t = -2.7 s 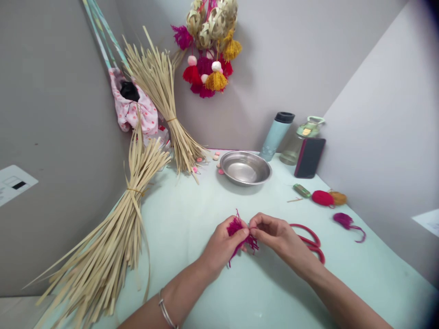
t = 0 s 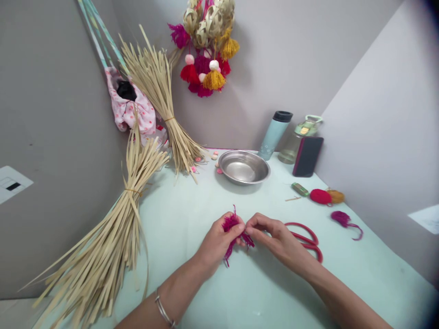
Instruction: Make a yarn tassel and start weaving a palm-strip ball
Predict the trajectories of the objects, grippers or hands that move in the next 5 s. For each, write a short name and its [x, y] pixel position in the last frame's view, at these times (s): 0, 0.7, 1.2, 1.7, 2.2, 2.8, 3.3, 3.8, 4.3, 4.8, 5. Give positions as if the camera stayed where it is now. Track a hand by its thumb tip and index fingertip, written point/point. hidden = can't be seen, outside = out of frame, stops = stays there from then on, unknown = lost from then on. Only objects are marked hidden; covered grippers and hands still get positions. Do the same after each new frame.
left hand: [246, 224]/[244, 229] [246, 225]/[243, 229] [250, 230]/[246, 231] [248, 231]/[245, 233] [249, 231]/[246, 233] [248, 229]/[245, 232] [249, 229]/[246, 232] [246, 231]/[244, 233] [244, 233]/[243, 234] stops

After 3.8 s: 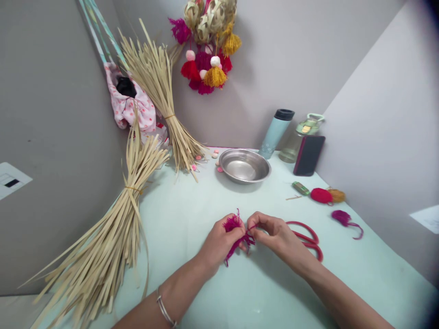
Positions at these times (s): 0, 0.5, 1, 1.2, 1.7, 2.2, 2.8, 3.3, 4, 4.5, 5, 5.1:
left hand: [247, 229]/[244, 232] [245, 231]/[244, 233] [246, 232]/[244, 232] [244, 231]/[242, 232] [245, 225]/[243, 226] [252, 230]/[247, 228] [249, 225]/[245, 226] [251, 227]/[245, 228] [250, 233]/[246, 235] [252, 229]/[247, 231] [244, 220]/[240, 225] [242, 218]/[240, 224]
right hand: [249, 229]/[252, 234] [250, 231]/[252, 234] [249, 232]/[251, 235] [250, 230]/[252, 235] [247, 229]/[250, 235] [252, 221]/[252, 230] [251, 220]/[253, 227] [249, 224]/[252, 237] [248, 231]/[251, 235] [249, 232]/[253, 234] [246, 229]/[250, 234] [246, 226]/[249, 233]

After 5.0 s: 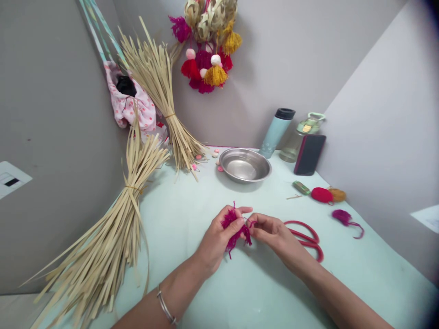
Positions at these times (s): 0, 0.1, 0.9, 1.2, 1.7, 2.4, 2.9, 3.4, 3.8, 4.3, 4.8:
left hand: [245, 219]/[241, 224] [243, 218]/[241, 224] [247, 222]/[244, 226] [252, 224]/[247, 228] [244, 215]/[243, 222] [247, 220]/[245, 226] [250, 224]/[246, 226] [243, 218]/[241, 223] [246, 222]/[241, 223] [247, 222]/[244, 227] [249, 229]/[246, 231]
right hand: [247, 228]/[251, 234] [247, 226]/[250, 233] [248, 226]/[251, 231] [248, 228]/[252, 230] [248, 225]/[254, 231] [247, 225]/[251, 230] [248, 221]/[251, 227] [248, 225]/[251, 232] [257, 212]/[258, 218] [249, 220]/[253, 233] [248, 227]/[250, 231]

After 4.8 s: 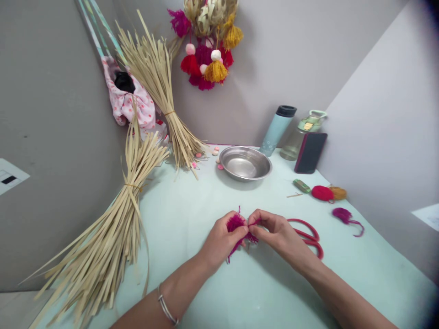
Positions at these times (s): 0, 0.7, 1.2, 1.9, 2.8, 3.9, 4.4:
left hand: [249, 227]/[246, 229] [244, 221]/[242, 222] [244, 219]/[241, 222] [250, 223]/[247, 228] [246, 218]/[244, 224] [250, 225]/[247, 224] [243, 216]/[241, 220]
right hand: [248, 225]/[250, 229] [247, 223]/[252, 230] [255, 211]/[252, 211] [247, 222]/[250, 227] [249, 220]/[251, 227] [248, 220]/[250, 225] [251, 217]/[252, 224]

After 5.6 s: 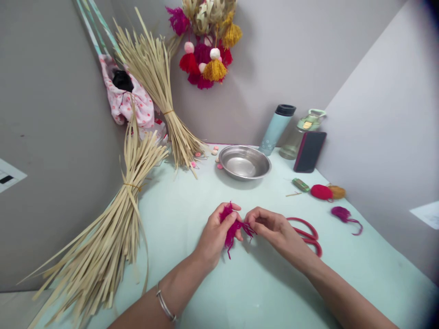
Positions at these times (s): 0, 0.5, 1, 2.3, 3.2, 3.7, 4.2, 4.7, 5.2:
left hand: [239, 212]/[239, 211] [248, 220]/[244, 224] [245, 217]/[242, 223] [244, 220]/[241, 224] [245, 220]/[242, 223] [241, 213]/[239, 218] [247, 220]/[244, 225] [248, 221]/[245, 225] [245, 214]/[243, 223]
right hand: [248, 221]/[252, 229] [251, 215]/[252, 216] [250, 217]/[250, 221] [246, 222]/[249, 227] [245, 225]/[250, 231] [248, 218]/[249, 221] [248, 220]/[249, 229] [249, 223]/[252, 229] [248, 219]/[252, 226]

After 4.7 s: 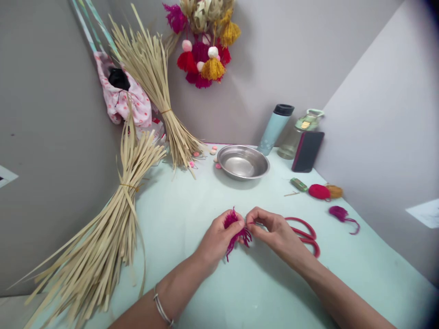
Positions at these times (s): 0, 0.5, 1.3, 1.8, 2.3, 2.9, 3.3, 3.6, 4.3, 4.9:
left hand: [247, 221]/[243, 226] [243, 215]/[241, 223] [239, 214]/[237, 218] [246, 222]/[241, 216] [245, 219]/[241, 221] [245, 223]/[242, 226] [245, 221]/[241, 225] [246, 221]/[242, 225] [242, 223]/[240, 225] [241, 223]/[240, 224]

